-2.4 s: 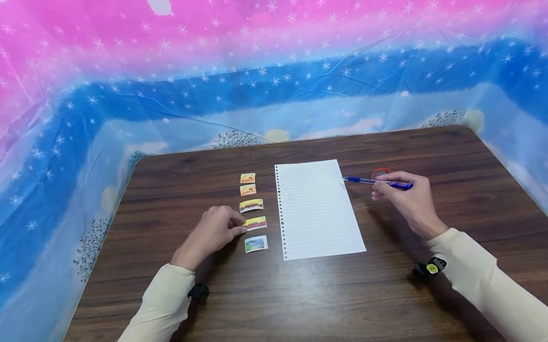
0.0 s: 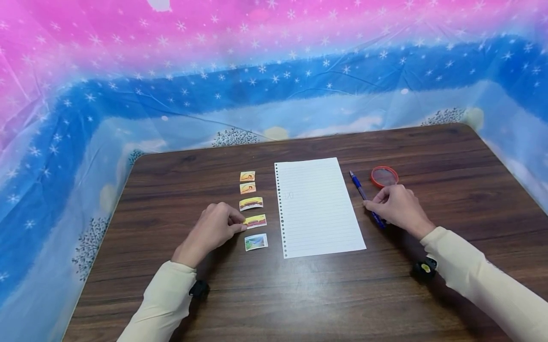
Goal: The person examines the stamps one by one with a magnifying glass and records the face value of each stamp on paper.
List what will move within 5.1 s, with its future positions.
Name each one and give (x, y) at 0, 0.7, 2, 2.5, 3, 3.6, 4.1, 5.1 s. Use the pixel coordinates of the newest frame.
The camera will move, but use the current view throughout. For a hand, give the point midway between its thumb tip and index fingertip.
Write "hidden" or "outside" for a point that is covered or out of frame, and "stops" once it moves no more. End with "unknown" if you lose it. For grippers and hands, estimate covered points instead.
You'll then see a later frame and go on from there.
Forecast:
red magnifying glass: (386, 179) (386, 179) (389, 182) (388, 182) (376, 177) (339, 177) (300, 185) (268, 211)
right hand: (360, 205) (378, 191) (392, 200) (392, 200) (381, 196) (348, 194) (312, 198) (284, 221)

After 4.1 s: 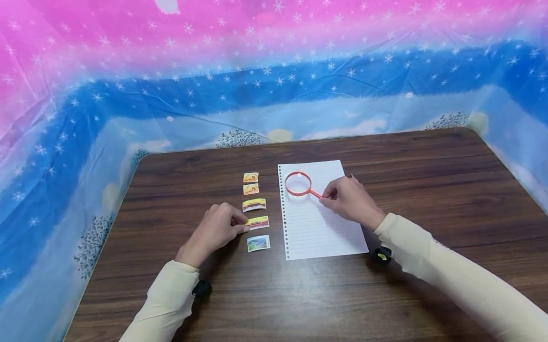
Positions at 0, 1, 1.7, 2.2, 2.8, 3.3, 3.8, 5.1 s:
red magnifying glass: (304, 187) (272, 213) (268, 221) (268, 223) (269, 222) (284, 206) (310, 190) (377, 176)
right hand: (315, 200) (287, 223) (285, 229) (285, 230) (286, 230) (299, 218) (322, 205) (381, 196)

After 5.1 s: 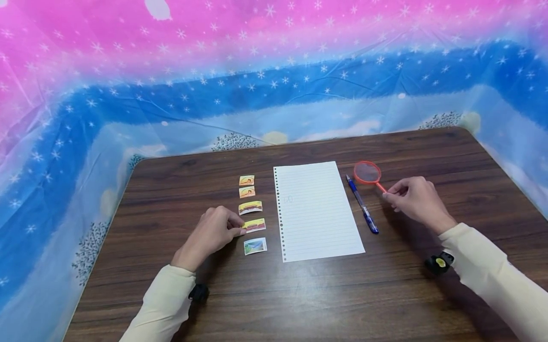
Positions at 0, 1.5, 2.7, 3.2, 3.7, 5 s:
left hand: (242, 225) (243, 226) (258, 214) (278, 215) (294, 229) unknown
right hand: (376, 196) (383, 203) (376, 197) (363, 202) (355, 207) (356, 207)

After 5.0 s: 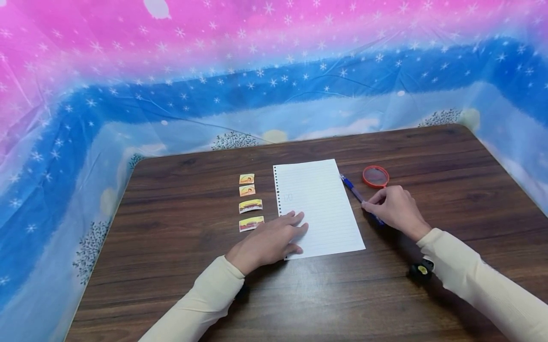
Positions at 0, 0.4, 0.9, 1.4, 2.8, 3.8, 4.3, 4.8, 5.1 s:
blue ballpoint pen: (360, 199) (361, 192) (362, 183) (363, 177) (355, 173) (349, 173) (343, 173) (336, 175) (330, 177)
right hand: (356, 205) (358, 199) (357, 188) (357, 177) (345, 172) (329, 175) (320, 178) (311, 181) (307, 184)

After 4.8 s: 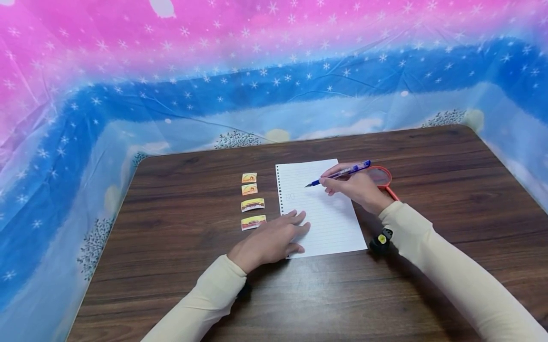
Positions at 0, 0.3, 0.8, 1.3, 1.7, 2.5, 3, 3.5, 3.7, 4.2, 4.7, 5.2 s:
blue ballpoint pen: (339, 175) (333, 177) (327, 182) stops
right hand: (314, 180) (309, 183) (303, 187) stops

